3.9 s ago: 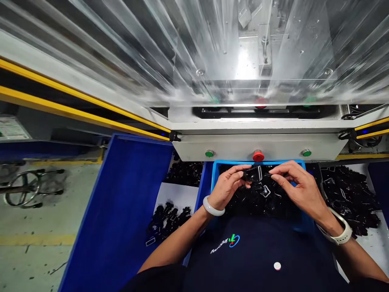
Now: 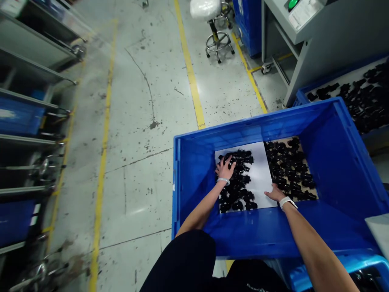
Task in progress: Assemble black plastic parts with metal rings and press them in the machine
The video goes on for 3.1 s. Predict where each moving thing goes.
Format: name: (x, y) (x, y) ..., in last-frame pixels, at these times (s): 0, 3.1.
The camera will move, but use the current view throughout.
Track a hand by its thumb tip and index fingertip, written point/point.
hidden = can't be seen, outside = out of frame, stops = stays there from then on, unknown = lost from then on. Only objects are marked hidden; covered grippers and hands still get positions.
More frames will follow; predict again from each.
white paper sheet: (248, 176) (257, 179)
pile of black plastic parts: (236, 180) (257, 181)
left hand: (234, 163)/(231, 157) (238, 189)/(238, 179)

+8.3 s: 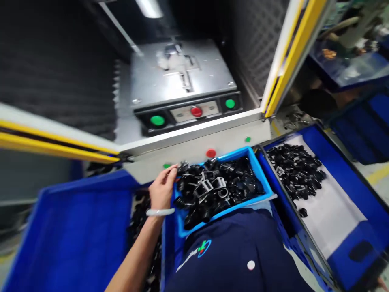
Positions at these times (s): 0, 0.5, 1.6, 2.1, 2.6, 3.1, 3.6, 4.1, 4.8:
black plastic part: (171, 51) (171, 51) (171, 51) (166, 37) hidden hidden hidden hidden hidden
black plastic part: (182, 170) (163, 169) (188, 138) (149, 63) (154, 55) (159, 46) stops
black plastic part: hidden hidden hidden hidden hidden hidden hidden (225, 160) (200, 150)
left hand: (176, 169)/(177, 166) (153, 163)/(160, 167) (170, 126)/(181, 131) (138, 56)/(138, 57) unknown

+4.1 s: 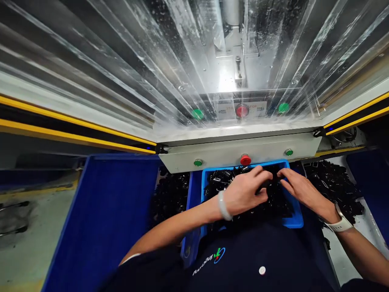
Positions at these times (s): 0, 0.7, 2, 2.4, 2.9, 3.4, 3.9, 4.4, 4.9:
black plastic part: (270, 183) (245, 168) outside hidden hidden hidden hidden hidden (213, 9)
black plastic part: hidden hidden hidden (236, 198) (236, 198) (234, 199) (238, 192) (243, 184) (226, 129)
left hand: (267, 189)/(267, 184) (242, 171)/(241, 169) (230, 28)/(221, 17) (199, 157)/(198, 150) (207, 168)/(205, 157) (229, 205)/(228, 195) (233, 202)/(232, 188) (239, 189)/(243, 179) (226, 127)/(226, 126)
right hand: (282, 179)/(276, 178) (260, 167)/(254, 166) (314, 167)/(316, 137) (289, 152)/(293, 152) (283, 185)/(288, 182) (279, 204)/(279, 199) (268, 195)/(269, 195) (251, 183)/(253, 182) (233, 111)/(234, 113)

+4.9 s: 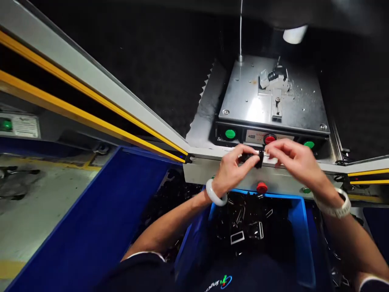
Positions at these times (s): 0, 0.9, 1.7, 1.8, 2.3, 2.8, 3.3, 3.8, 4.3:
black plastic part: (255, 157) (278, 72) (278, 72) (278, 72) (278, 72) (278, 72) (278, 72) (281, 69) hidden
black plastic part: (257, 230) (257, 230) (257, 230) (257, 230) (256, 233) (261, 226) (266, 205) (256, 83) (280, 73)
right hand: (269, 145)/(267, 145) (323, 214)/(324, 196) (295, 206)/(295, 202) (287, 216)/(287, 213) (276, 237)/(279, 237) (286, 229)/(281, 226) (274, 207)/(274, 203) (274, 67)/(290, 62) unknown

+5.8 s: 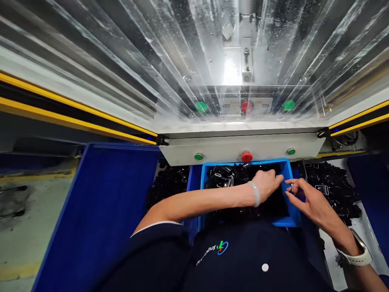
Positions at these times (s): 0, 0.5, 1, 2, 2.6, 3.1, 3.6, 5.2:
black plastic part: hidden (254, 171) (252, 152) (241, 15) (241, 15) hidden hidden hidden
black plastic part: hidden hidden hidden hidden hidden hidden (237, 165) (239, 12)
left hand: (269, 189)/(275, 184) (247, 182)/(238, 175) (251, 158)/(250, 148) unknown
right hand: (288, 193)/(291, 193) (284, 172)/(283, 172) (258, 148)/(261, 149) (311, 167)/(310, 151) (291, 149)/(296, 150) (264, 184)/(267, 187) (269, 187)/(269, 188) (296, 118)/(298, 95)

